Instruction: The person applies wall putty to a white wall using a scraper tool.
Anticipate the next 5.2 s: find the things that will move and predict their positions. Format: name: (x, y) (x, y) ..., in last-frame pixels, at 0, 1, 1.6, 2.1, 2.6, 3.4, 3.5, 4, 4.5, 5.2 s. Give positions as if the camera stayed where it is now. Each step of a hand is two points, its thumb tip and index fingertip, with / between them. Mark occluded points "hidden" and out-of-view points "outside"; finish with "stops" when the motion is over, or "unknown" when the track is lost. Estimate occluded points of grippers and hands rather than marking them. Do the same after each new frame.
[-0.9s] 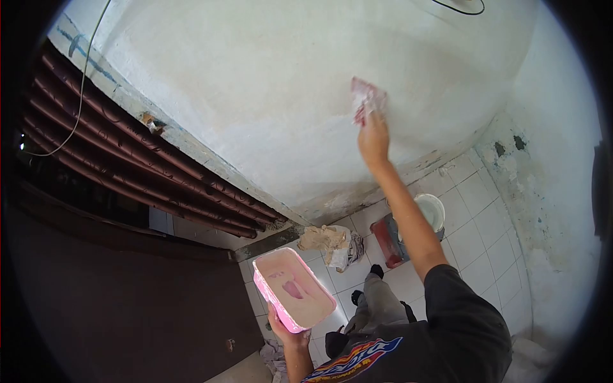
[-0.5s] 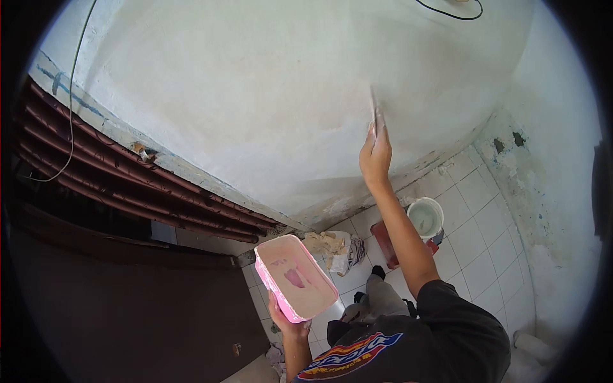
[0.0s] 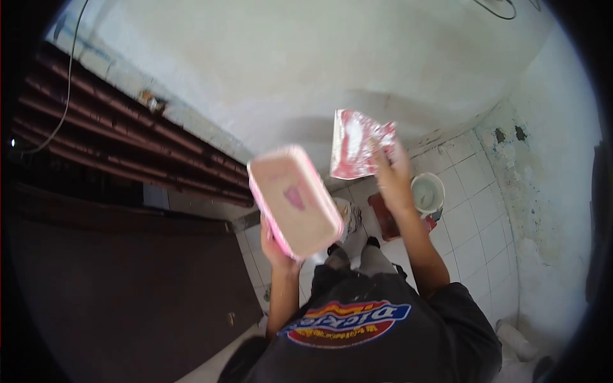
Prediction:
pink putty tub: (295, 201) (330, 190) (357, 206) (307, 236) (278, 228) (289, 225) (289, 229) (289, 232) (281, 226) (268, 223)
red putty scraper: (361, 144) (333, 190) (423, 152) (386, 78) (397, 74) (369, 87) (401, 71) (399, 62) (404, 74) (348, 107)
left hand: (262, 217)/(275, 197) (303, 203)/(324, 181) (332, 228)/(345, 204) (287, 261)/(300, 234) (254, 247)/(271, 223) (267, 246)/(281, 220) (266, 252)/(274, 227) (268, 258)/(277, 232) (257, 249)/(270, 224) (242, 243)/(257, 220)
right hand: (375, 145)/(373, 139) (347, 201)/(347, 177) (438, 152)/(431, 140) (377, 94)/(389, 77) (388, 89)/(398, 74) (369, 112)/(374, 92) (396, 89)/(404, 74) (385, 87)/(393, 66) (391, 93)/(397, 78) (350, 126)/(354, 109)

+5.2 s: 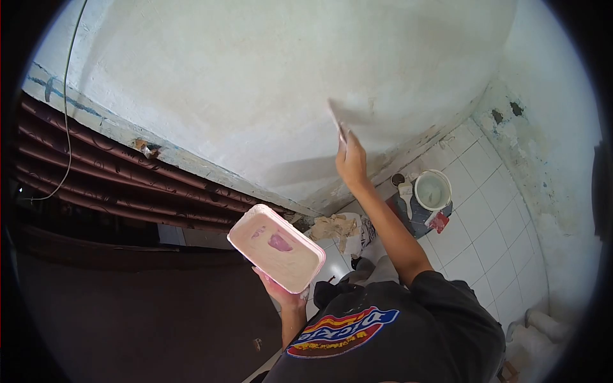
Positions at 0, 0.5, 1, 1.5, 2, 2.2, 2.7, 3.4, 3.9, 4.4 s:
pink putty tub: (277, 248) (280, 248) (282, 248) (285, 248) (285, 247) (285, 246) (284, 249) (277, 234) (280, 228) (297, 226)
red putty scraper: (337, 122) (357, 122) (356, 121) (343, 117) (331, 97) (338, 137) (324, 146) (306, 210) (279, 225) (273, 234)
right hand: (342, 139)/(343, 122) (363, 137)/(356, 121) (367, 136)/(354, 122) (354, 135)/(341, 121) (342, 116)/(328, 99) (349, 152)/(336, 138) (337, 160)/(325, 145) (318, 205)/(317, 194) (291, 236)/(292, 217) (282, 243)/(277, 216)

